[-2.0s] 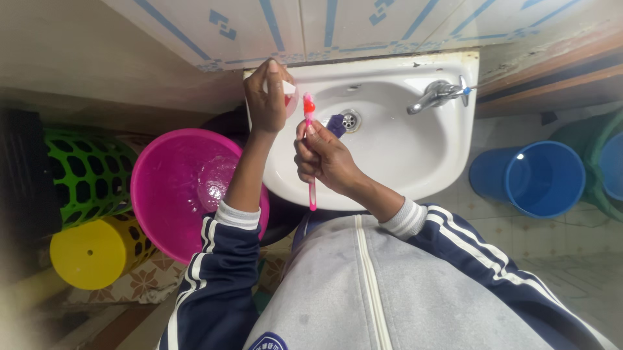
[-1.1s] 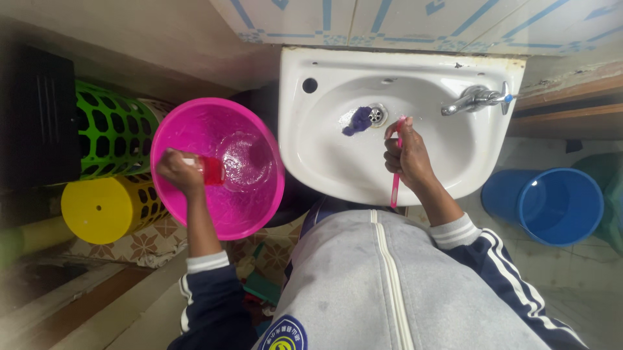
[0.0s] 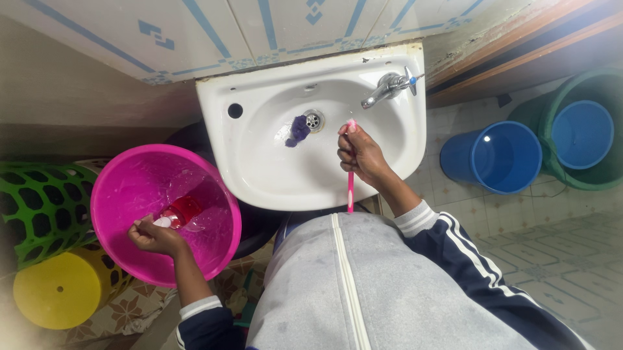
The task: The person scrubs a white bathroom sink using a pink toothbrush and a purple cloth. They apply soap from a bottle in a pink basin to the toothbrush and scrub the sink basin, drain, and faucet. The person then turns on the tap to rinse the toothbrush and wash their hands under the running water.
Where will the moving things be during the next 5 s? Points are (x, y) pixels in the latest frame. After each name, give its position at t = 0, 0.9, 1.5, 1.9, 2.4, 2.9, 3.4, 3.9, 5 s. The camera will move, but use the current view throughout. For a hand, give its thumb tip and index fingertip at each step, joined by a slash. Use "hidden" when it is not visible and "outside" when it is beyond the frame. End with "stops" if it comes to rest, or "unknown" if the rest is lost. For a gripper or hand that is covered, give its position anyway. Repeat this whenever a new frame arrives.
pink toothbrush: (350, 166) (349, 140) (383, 115) (390, 112) (389, 102) (420, 68) (414, 63) (416, 55) (402, 108)
left hand: (138, 223)/(145, 221) (340, 97)/(358, 111) (371, 86)/(370, 109) (370, 85)/(372, 105) (370, 83)/(372, 104) (368, 85)/(371, 102) (366, 79)/(370, 98) (369, 88)/(372, 104) (380, 89)/(381, 51)
right hand: (354, 123)/(347, 141) (354, 126)/(341, 134) (381, 107)/(375, 120) (389, 108)/(385, 119) (385, 95)/(386, 114) (423, 57)/(443, 66) (417, 45)/(441, 55) (417, 52)/(446, 52) (400, 106)/(401, 115)

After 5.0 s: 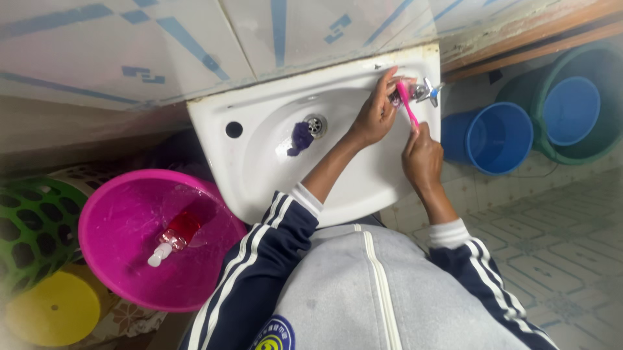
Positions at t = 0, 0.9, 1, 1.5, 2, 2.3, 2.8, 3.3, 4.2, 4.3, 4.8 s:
pink toothbrush: (416, 125) (421, 124) (419, 122) (412, 125) (412, 119) (411, 112) (410, 119) (418, 128) (404, 128) (399, 120) (409, 131)
right hand: (415, 124)/(415, 132) (417, 123)/(415, 131) (419, 127)/(417, 136) (413, 126)/(410, 134) (414, 125)/(411, 131) (411, 120)/(408, 128) (411, 121)/(406, 134) (418, 122)/(413, 133) (406, 134)/(399, 148) (403, 131)/(397, 142) (410, 140)/(407, 144)

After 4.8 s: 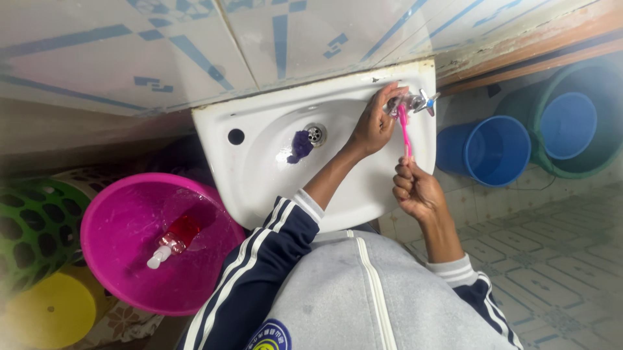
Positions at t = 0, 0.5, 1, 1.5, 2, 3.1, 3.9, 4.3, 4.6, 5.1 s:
pink toothbrush: (407, 146) (407, 139) (422, 149) (413, 135) (416, 140) (433, 133) (437, 164) (427, 158) (430, 125) (418, 135)
left hand: (388, 121)/(392, 85) (388, 121)/(390, 86) (385, 125)/(391, 90) (384, 124)/(388, 91) (379, 123)/(383, 90) (388, 120)/(393, 89) (400, 113)/(409, 101) (401, 116)/(409, 102) (390, 125)/(395, 95) (391, 117)/(389, 90)
right hand: (407, 154)/(405, 159) (413, 152)/(409, 159) (424, 156)/(420, 165) (419, 144)/(416, 155) (421, 145)/(424, 152) (431, 135)/(437, 140) (437, 165)/(437, 174) (431, 159)/(431, 163) (431, 132)/(438, 142) (422, 141)/(423, 147)

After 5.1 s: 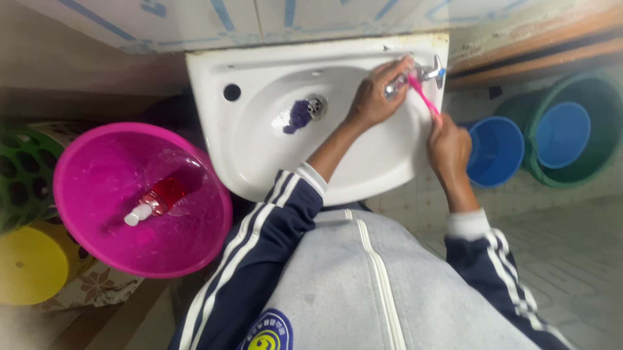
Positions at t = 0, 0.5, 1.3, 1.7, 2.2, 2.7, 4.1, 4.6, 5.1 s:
pink toothbrush: (433, 110) (431, 102) (434, 108) (424, 104) (434, 118) (460, 103) (394, 119) (391, 127) (379, 141)
left hand: (408, 87)/(410, 55) (409, 91)/(411, 58) (407, 92)/(408, 61) (407, 92)/(408, 58) (405, 91)/(411, 60) (407, 87)/(415, 56) (376, 61)/(397, 49) (358, 66)/(388, 56) (356, 86)/(378, 88)
right hand: (438, 116)/(436, 123) (435, 107)/(433, 117) (435, 108)/(431, 115) (429, 110)/(426, 119) (435, 116)/(432, 122) (461, 110)/(458, 120) (402, 116)/(400, 142) (400, 120)/(398, 145) (381, 147)/(375, 161)

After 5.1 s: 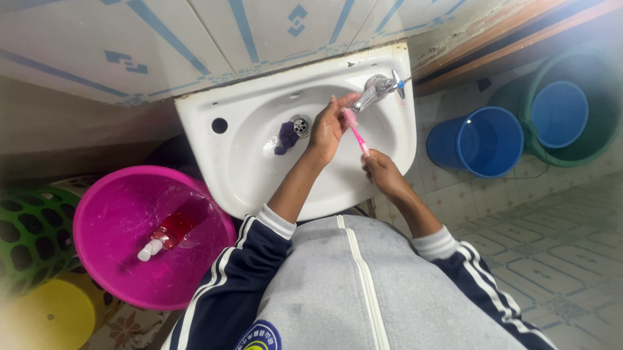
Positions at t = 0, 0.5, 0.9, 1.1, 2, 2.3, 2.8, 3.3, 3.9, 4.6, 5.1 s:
pink toothbrush: (364, 147) (366, 146) (361, 148) (361, 147) (368, 140) (384, 162) (390, 119) (381, 118) (379, 127) (383, 104) (380, 124)
left hand: (332, 99)/(354, 97) (352, 89)/(372, 106) (352, 86)/(365, 102) (361, 90)/(366, 103) (361, 91)/(363, 101) (353, 90)/(368, 98) (324, 89)/(361, 88) (325, 88)/(359, 85) (389, 87)/(388, 71) (372, 89)/(386, 72) (371, 84)/(381, 70)
right hand: (366, 152)/(363, 166) (370, 143)/(368, 161) (364, 143)/(365, 160) (367, 144)/(367, 160) (369, 138)/(371, 145) (391, 162)/(384, 182) (387, 120)/(396, 128) (380, 120)/(386, 126) (385, 120)/(379, 145) (387, 110)/(378, 136) (387, 114)/(381, 142)

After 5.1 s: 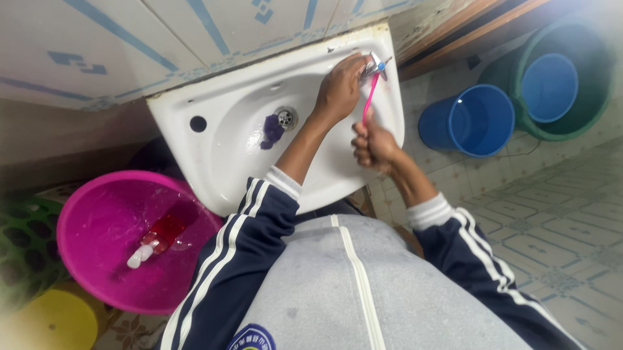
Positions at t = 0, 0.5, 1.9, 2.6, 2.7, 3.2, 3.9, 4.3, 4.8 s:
pink toothbrush: (366, 113) (374, 96) (357, 106) (375, 103) (380, 93) (365, 106) (368, 123) (385, 114) (398, 105)
left hand: (355, 72)/(365, 57) (353, 68)/(365, 55) (352, 75)/(366, 59) (352, 70)/(356, 48) (353, 70)/(356, 49) (347, 65)/(353, 55) (354, 94)/(347, 67) (345, 85)/(335, 72) (344, 79)/(337, 76)
right hand: (373, 102)/(369, 131) (380, 94)/(380, 124) (367, 104)/(349, 126) (381, 96)/(378, 124) (384, 89)/(384, 114) (367, 104)/(360, 124) (368, 121)/(364, 128) (385, 111)/(394, 119) (402, 109)/(415, 120)

